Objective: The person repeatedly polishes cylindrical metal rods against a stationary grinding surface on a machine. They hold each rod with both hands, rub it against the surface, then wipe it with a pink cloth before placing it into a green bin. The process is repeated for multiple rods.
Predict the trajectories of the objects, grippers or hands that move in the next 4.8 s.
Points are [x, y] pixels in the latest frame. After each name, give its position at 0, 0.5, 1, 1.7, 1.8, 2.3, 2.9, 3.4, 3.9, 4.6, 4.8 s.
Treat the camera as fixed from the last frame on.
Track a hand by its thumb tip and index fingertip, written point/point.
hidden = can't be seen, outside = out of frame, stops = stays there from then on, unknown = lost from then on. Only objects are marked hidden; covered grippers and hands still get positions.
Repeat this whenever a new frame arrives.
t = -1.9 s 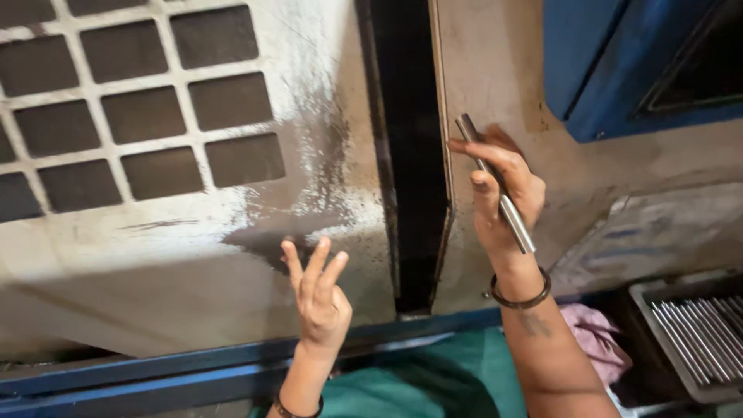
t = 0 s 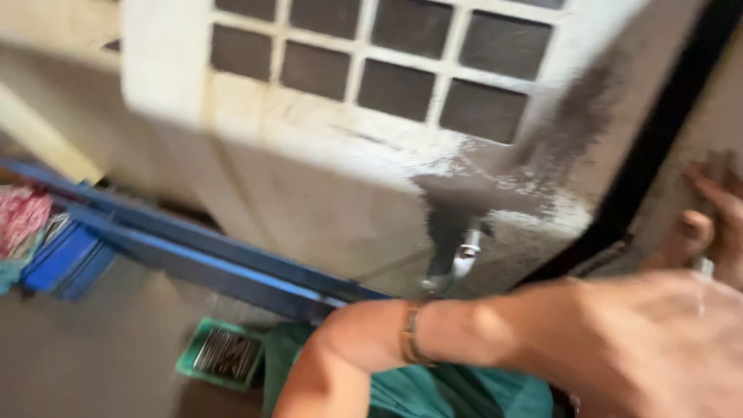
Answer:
sliding machine door with grid window: [371, 116] [371, 116] [371, 116] [364, 107] [362, 106] [359, 105] [358, 107] [353, 108] stops
steel rod: [704, 279] [702, 278] [701, 278] [712, 232] [712, 233] [727, 237] [724, 237] [647, 224] [604, 230] [462, 278] [461, 277]

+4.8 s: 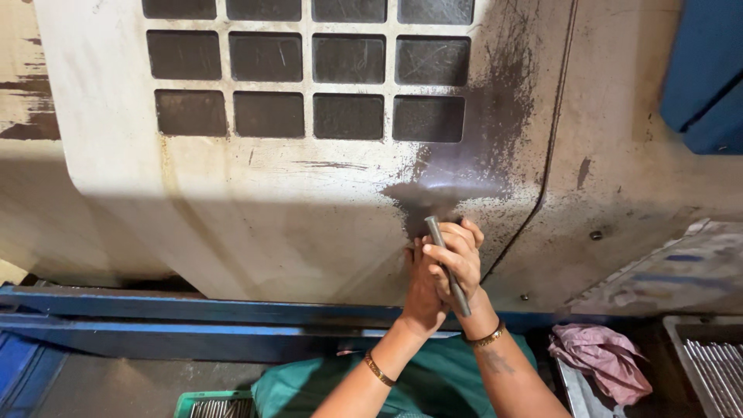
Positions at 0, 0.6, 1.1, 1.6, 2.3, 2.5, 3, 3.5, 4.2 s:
sliding machine door with grid window: [308, 139] [306, 136] [304, 143] [311, 151] [309, 141] [303, 137] [202, 137] [102, 134] [84, 138]
steel rod: [448, 266] [441, 267] [445, 272] [442, 283] [543, 190] [537, 190] [543, 197] [478, 202] [333, 148]
shiny machined steel rod: hidden hidden hidden hidden hidden hidden hidden [341, 146] [321, 126]
left hand: [464, 276]/[448, 243] [455, 265]/[441, 243] [464, 273]/[427, 246] [457, 303]/[429, 260] [454, 260]/[485, 240] [445, 254]/[476, 234] [346, 244]/[371, 223] [257, 240]/[275, 219] [240, 239]/[256, 221]
right hand: [427, 266]/[426, 246] [412, 267]/[418, 247] [419, 270]/[423, 256] [430, 300]/[421, 274] [508, 186]/[524, 161] [504, 191]/[519, 163] [512, 188]/[528, 165] [446, 196]/[436, 178] [333, 110]/[324, 102]

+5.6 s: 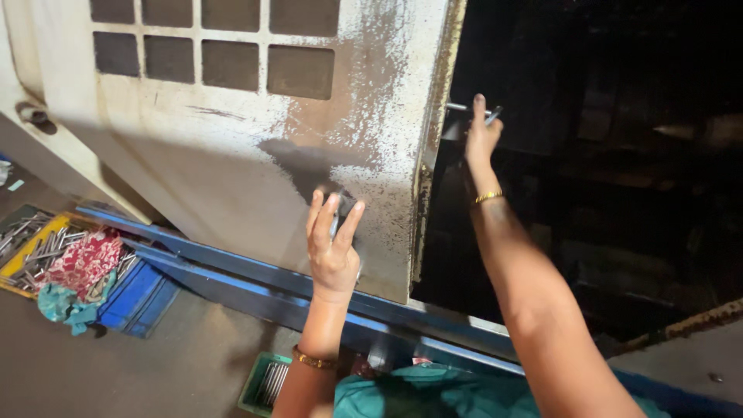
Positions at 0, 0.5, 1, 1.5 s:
shiny machined steel rod: [492, 117] [448, 129] stops
right hand: [481, 79]/[477, 110] [428, 118]/[485, 86] [426, 117]/[486, 86] [428, 115]/[488, 77]

